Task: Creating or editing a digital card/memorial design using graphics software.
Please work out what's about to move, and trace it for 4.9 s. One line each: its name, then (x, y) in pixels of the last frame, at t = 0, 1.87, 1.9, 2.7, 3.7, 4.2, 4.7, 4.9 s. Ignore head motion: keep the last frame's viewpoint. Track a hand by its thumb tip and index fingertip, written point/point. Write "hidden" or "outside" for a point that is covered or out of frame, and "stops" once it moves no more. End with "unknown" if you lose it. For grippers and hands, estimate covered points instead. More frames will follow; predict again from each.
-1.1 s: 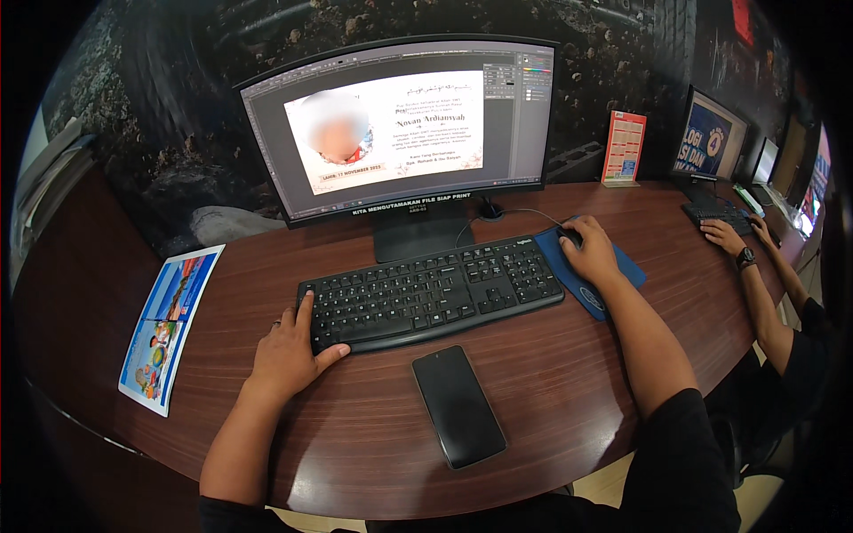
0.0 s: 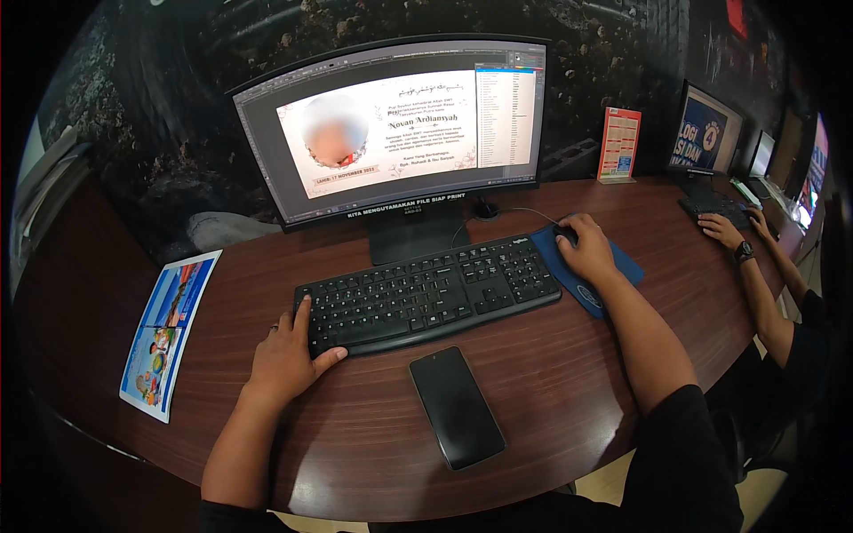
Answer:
left hand: (345, 354)/(301, 299) (343, 354)/(302, 302) (344, 354)/(302, 302) (352, 351)/(310, 305) (318, 354)/(293, 301) (319, 356)/(292, 303) (294, 348)/(293, 300) (299, 347)/(297, 300)

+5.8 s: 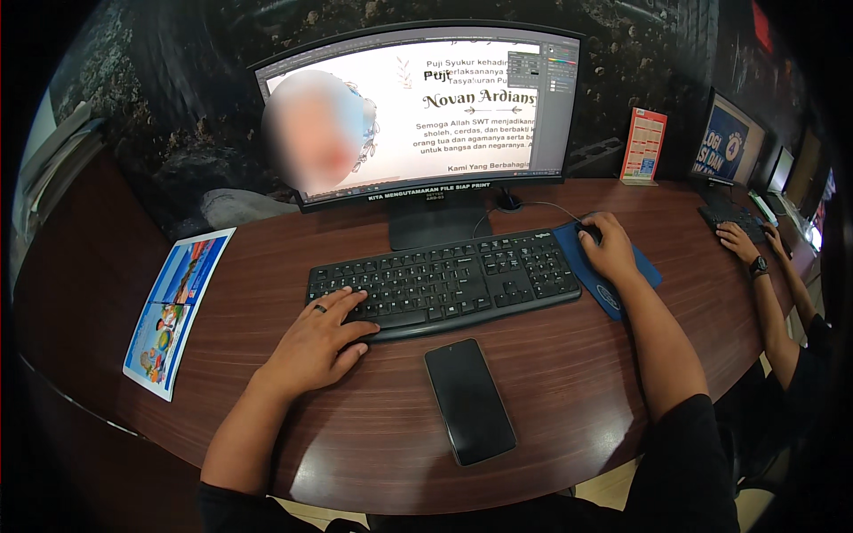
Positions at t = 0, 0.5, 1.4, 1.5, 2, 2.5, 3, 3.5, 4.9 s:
left hand: (363, 350)/(373, 329) (356, 345)/(368, 316) (327, 334)/(308, 282) (332, 340)/(309, 284) unknown

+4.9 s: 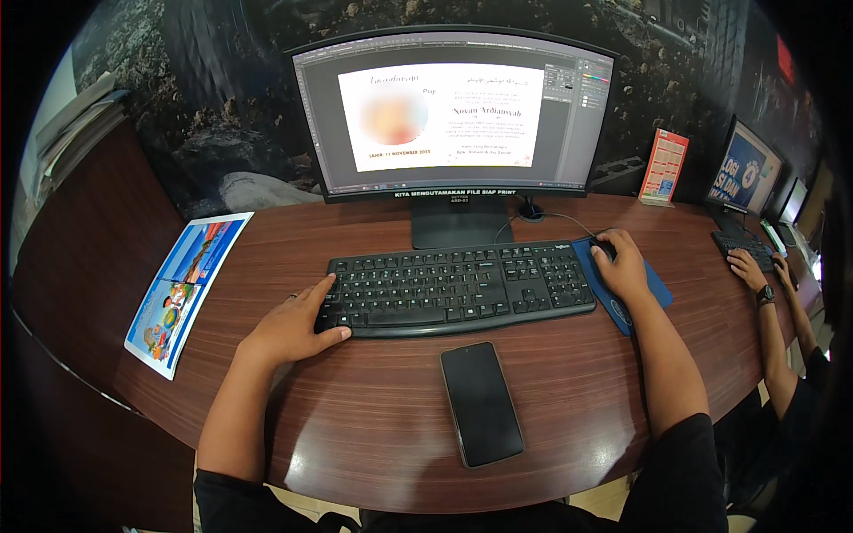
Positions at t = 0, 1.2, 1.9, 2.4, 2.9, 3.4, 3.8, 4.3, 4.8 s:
left hand: (347, 334)/(326, 277) (346, 335)/(325, 282) (346, 335)/(329, 308) (345, 335)/(330, 309) (346, 336)/(329, 308) (345, 335)/(328, 309) (344, 335)/(323, 304) stops
right hand: (597, 250)/(601, 238) (600, 249)/(604, 236) (599, 252)/(601, 238) (599, 252)/(602, 239) (598, 251)/(601, 239) (598, 251)/(600, 239) (589, 280)/(593, 237) (597, 253)/(600, 235) (600, 251)/(602, 237)

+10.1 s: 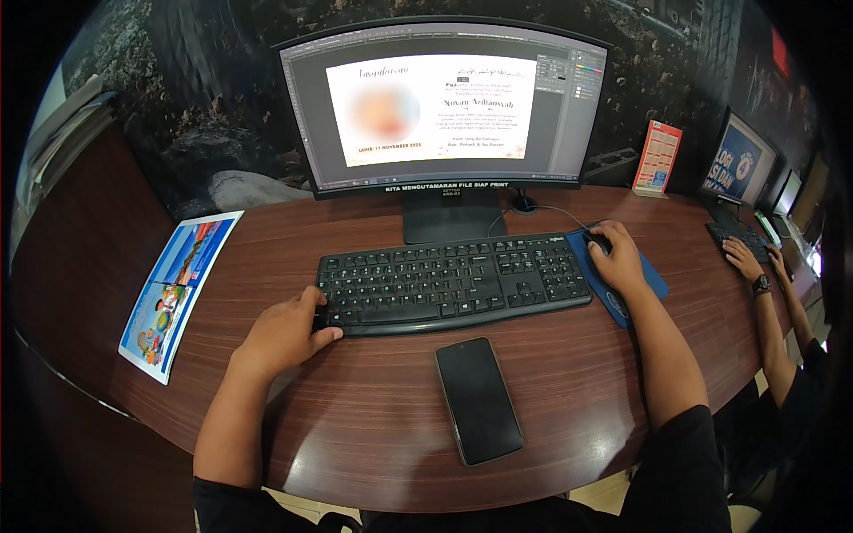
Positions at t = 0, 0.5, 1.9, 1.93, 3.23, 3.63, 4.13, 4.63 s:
right hand: (594, 246)/(594, 232) (593, 246)/(595, 233) (594, 244)/(598, 228) (594, 244)/(598, 228) (592, 242)/(594, 230) (558, 267)/(545, 262) (585, 256)/(587, 222) (592, 245)/(596, 229)

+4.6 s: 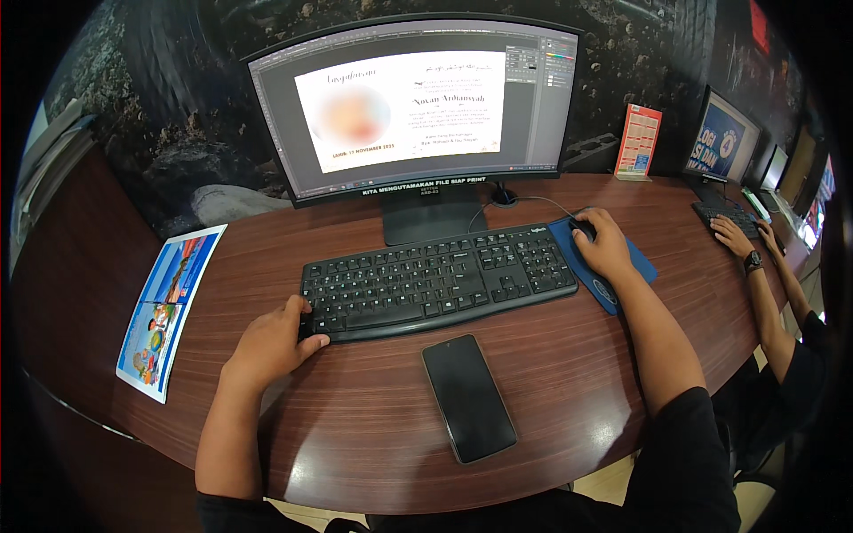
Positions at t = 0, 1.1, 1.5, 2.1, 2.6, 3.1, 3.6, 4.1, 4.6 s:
right hand: (577, 233)/(580, 217) (564, 249)/(567, 220) (575, 234)/(577, 219) (577, 236)/(576, 222) (579, 234)/(580, 217) stops

